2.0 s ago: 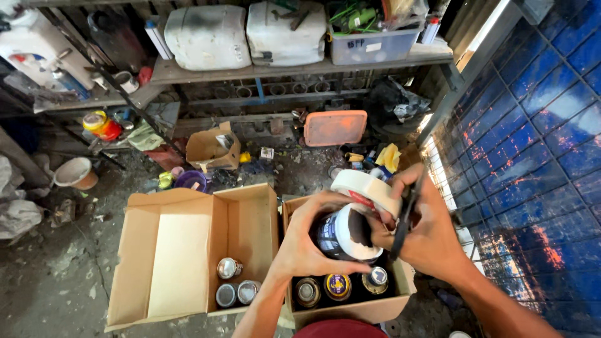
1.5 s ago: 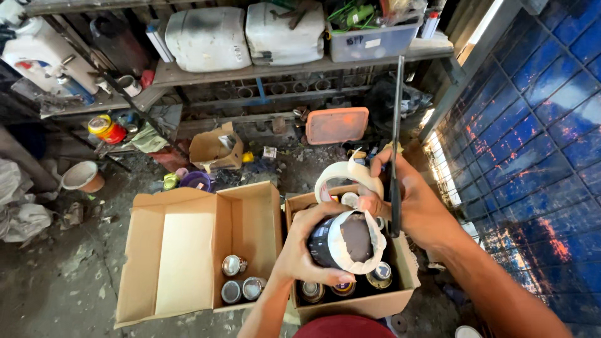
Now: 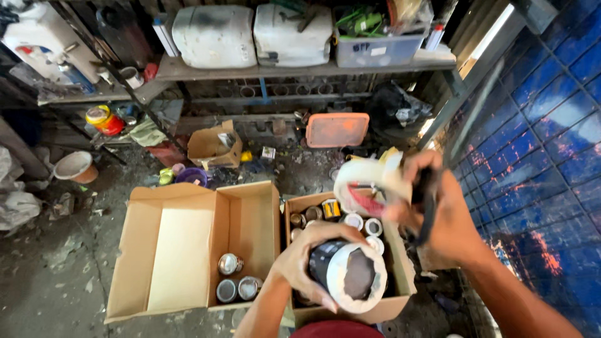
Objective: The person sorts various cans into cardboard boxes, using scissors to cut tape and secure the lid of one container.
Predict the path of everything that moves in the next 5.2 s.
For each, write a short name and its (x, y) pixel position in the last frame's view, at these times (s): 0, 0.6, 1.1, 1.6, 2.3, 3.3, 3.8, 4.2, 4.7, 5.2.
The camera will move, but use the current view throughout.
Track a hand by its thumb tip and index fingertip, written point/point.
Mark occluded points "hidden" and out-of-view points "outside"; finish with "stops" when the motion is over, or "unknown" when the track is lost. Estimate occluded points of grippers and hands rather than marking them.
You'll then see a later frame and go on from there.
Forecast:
black-handled scissors: (427, 192) (396, 226) (409, 208) (374, 179) (387, 206) (388, 209) (410, 186) (428, 196) (440, 209) (416, 204)
roll of masking tape: (370, 187) (352, 202) (362, 199) (341, 191) (344, 203) (349, 206) (378, 180) (400, 212) (414, 224) (392, 220)
can with dark taped lid: (348, 273) (343, 251) (347, 246) (352, 254) (349, 259) (360, 254) (377, 233) (342, 205) (317, 207) (308, 211)
left hand: (331, 308)/(359, 251) (329, 290)/(357, 240) (331, 274)/(358, 230) (329, 271)/(366, 231) (323, 275)/(356, 235) (327, 247)/(379, 233) (360, 251)/(363, 214) (352, 215)/(335, 200) (324, 212)/(307, 205) (318, 217)/(300, 209)
right hand: (380, 214)/(408, 177) (354, 250)/(378, 205) (365, 234)/(387, 197) (351, 228)/(363, 184) (359, 246)/(367, 197) (363, 236)/(373, 197) (389, 200)/(397, 176) (406, 216)/(418, 208) (418, 222)/(429, 217) (398, 219)/(408, 216)

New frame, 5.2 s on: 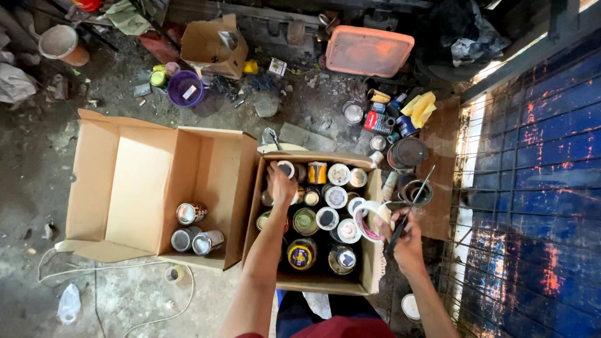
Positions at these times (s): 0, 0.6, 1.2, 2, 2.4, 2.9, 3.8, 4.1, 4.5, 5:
black-handled scissors: (409, 210) (383, 203) (322, 215) (235, 235) outside outside outside outside outside outside
roll of masking tape: (372, 221) (348, 215) (285, 211) (175, 221) (288, 335) outside outside outside outside outside
blue can with silver lid: (191, 213) (191, 213) (186, 205) (101, 208) (209, 282) outside outside outside outside outside
left hand: (297, 179)/(277, 164) (292, 173)/(273, 157) (180, 210)/(172, 189) (43, 248)/(67, 168) outside/(164, 259) outside/(285, 333) outside outside outside outside
right hand: (379, 222)/(393, 221) (355, 220)/(373, 223) (287, 233)/(297, 210) (183, 268)/(205, 236) outside outside outside outside outside outside

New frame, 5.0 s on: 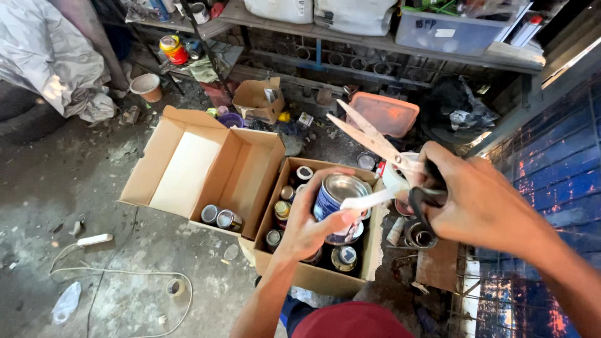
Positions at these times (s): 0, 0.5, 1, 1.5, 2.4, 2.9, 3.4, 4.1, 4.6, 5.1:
black-handled scissors: (398, 160) (399, 171) hidden hidden (336, 165) (324, 166) (328, 170) (376, 158) (383, 155) (385, 154)
roll of masking tape: (402, 178) (391, 184) hidden hidden (329, 178) (323, 175) (333, 174) (379, 163) (395, 146) (394, 153)
blue can with silver lid: (341, 198) (308, 189) (271, 177) (239, 180) (264, 189) (264, 193) (275, 191) (314, 175) (317, 170) (317, 166)
left hand: (349, 216)/(348, 175) (317, 195)/(310, 165) (292, 196)/(274, 162) (259, 197)/(238, 167) (287, 204)/(271, 178) (283, 205)/(270, 181) (294, 207)/(281, 174) (321, 195)/(323, 156) (328, 186)/(334, 160) (329, 193)/(333, 159)
right hand: (416, 202)/(417, 176) (408, 217)/(417, 178) (298, 193)/(291, 158) (277, 199)/(262, 164) (357, 206)/(351, 173) (352, 208)/(349, 175) (357, 208)/(355, 172) (393, 200)/(403, 161) (395, 193)/(416, 152) (391, 197)/(416, 166)

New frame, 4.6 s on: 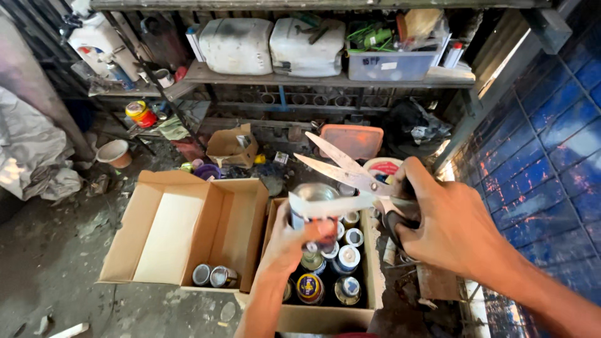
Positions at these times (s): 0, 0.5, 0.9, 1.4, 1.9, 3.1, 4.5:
black-handled scissors: (374, 187) (375, 185) (377, 184) (360, 187) (359, 193) (368, 181) (370, 172)
roll of masking tape: (382, 177) (383, 183) (372, 189) (368, 183) (363, 183) (371, 195) (374, 182)
blue can with silver lid: (315, 211) (313, 207) (318, 208) (312, 206) (303, 202) (308, 197) (315, 193)
left hand: (328, 225)/(327, 198) (331, 231)/(327, 197) (330, 240)/(325, 192) (324, 230)/(325, 188) (319, 221)/(316, 194) (325, 220)/(320, 184) (326, 219)/(326, 183)
right hand: (393, 219)/(402, 179) (389, 224)/(405, 191) (394, 226)/(400, 190) (375, 225)/(389, 189) (371, 234)/(384, 193) (380, 220)/(395, 189) (383, 215)/(401, 182)

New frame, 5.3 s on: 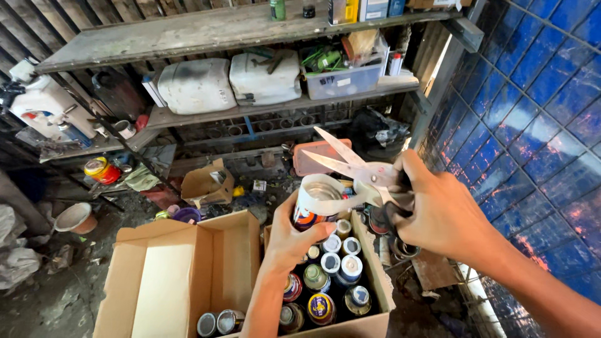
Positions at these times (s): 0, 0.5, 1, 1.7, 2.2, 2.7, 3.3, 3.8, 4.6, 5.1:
black-handled scissors: (372, 177) (381, 180) (369, 174) (379, 187) (384, 192) (380, 191) (383, 196) (390, 206) (428, 196) (397, 192)
roll of masking tape: (376, 182) (385, 177) (380, 173) (386, 181) (391, 183) (390, 173) (393, 175) (394, 186) (363, 217) (356, 210)
blue can with silver lid: (317, 201) (313, 193) (327, 204) (317, 203) (318, 206) (323, 206) (324, 214) (321, 205) (335, 167) (335, 151)
left hand: (330, 227)/(326, 196) (332, 208)/(322, 185) (350, 223)/(337, 193) (338, 221)/(325, 189) (340, 224)/(332, 196) (332, 221)/(328, 195) (342, 217)/(332, 191) (346, 218)/(333, 184) (357, 193)/(352, 153) (351, 181)/(335, 134)
right hand: (392, 213)/(399, 176) (399, 215)/(409, 174) (390, 207)/(401, 172) (390, 213)/(406, 177) (402, 219)/(412, 185) (401, 214)/(407, 179) (404, 217)/(407, 181) (407, 225)/(415, 189) (408, 226)/(409, 157) (456, 230)/(414, 163)

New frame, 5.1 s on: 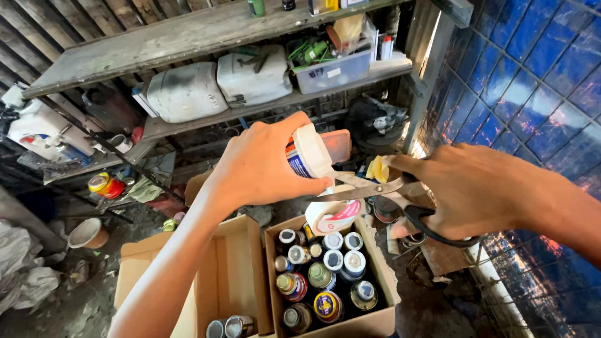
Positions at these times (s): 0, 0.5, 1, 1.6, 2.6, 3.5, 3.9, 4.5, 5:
black-handled scissors: (380, 189) (368, 187) (385, 189) (388, 199) (409, 194) (394, 187) (387, 188) (391, 186) (384, 188)
roll of masking tape: (335, 214) (340, 219) (332, 216) (340, 204) (353, 184) (349, 198) (349, 200) (351, 201) (354, 202)
blue can with silver lid: (308, 155) (316, 156) (316, 155) (324, 154) (319, 211) (322, 230) (324, 237) (324, 239) (332, 247)
left hand: (326, 185)/(308, 136) (327, 187)/(315, 132) (328, 181)/(313, 131) (342, 181)/(321, 143) (348, 255)/(319, 188) (337, 283)/(326, 206) (343, 292)/(327, 211) (344, 282)/(329, 213) (349, 290)/(342, 226)
right hand: (441, 225)/(396, 156) (415, 220)/(386, 164) (417, 236)/(408, 177) (347, 212)/(373, 209) (350, 215)/(381, 188) (353, 233)/(372, 188) (349, 238)/(369, 195) (361, 223)/(371, 196) (346, 240)/(367, 201)

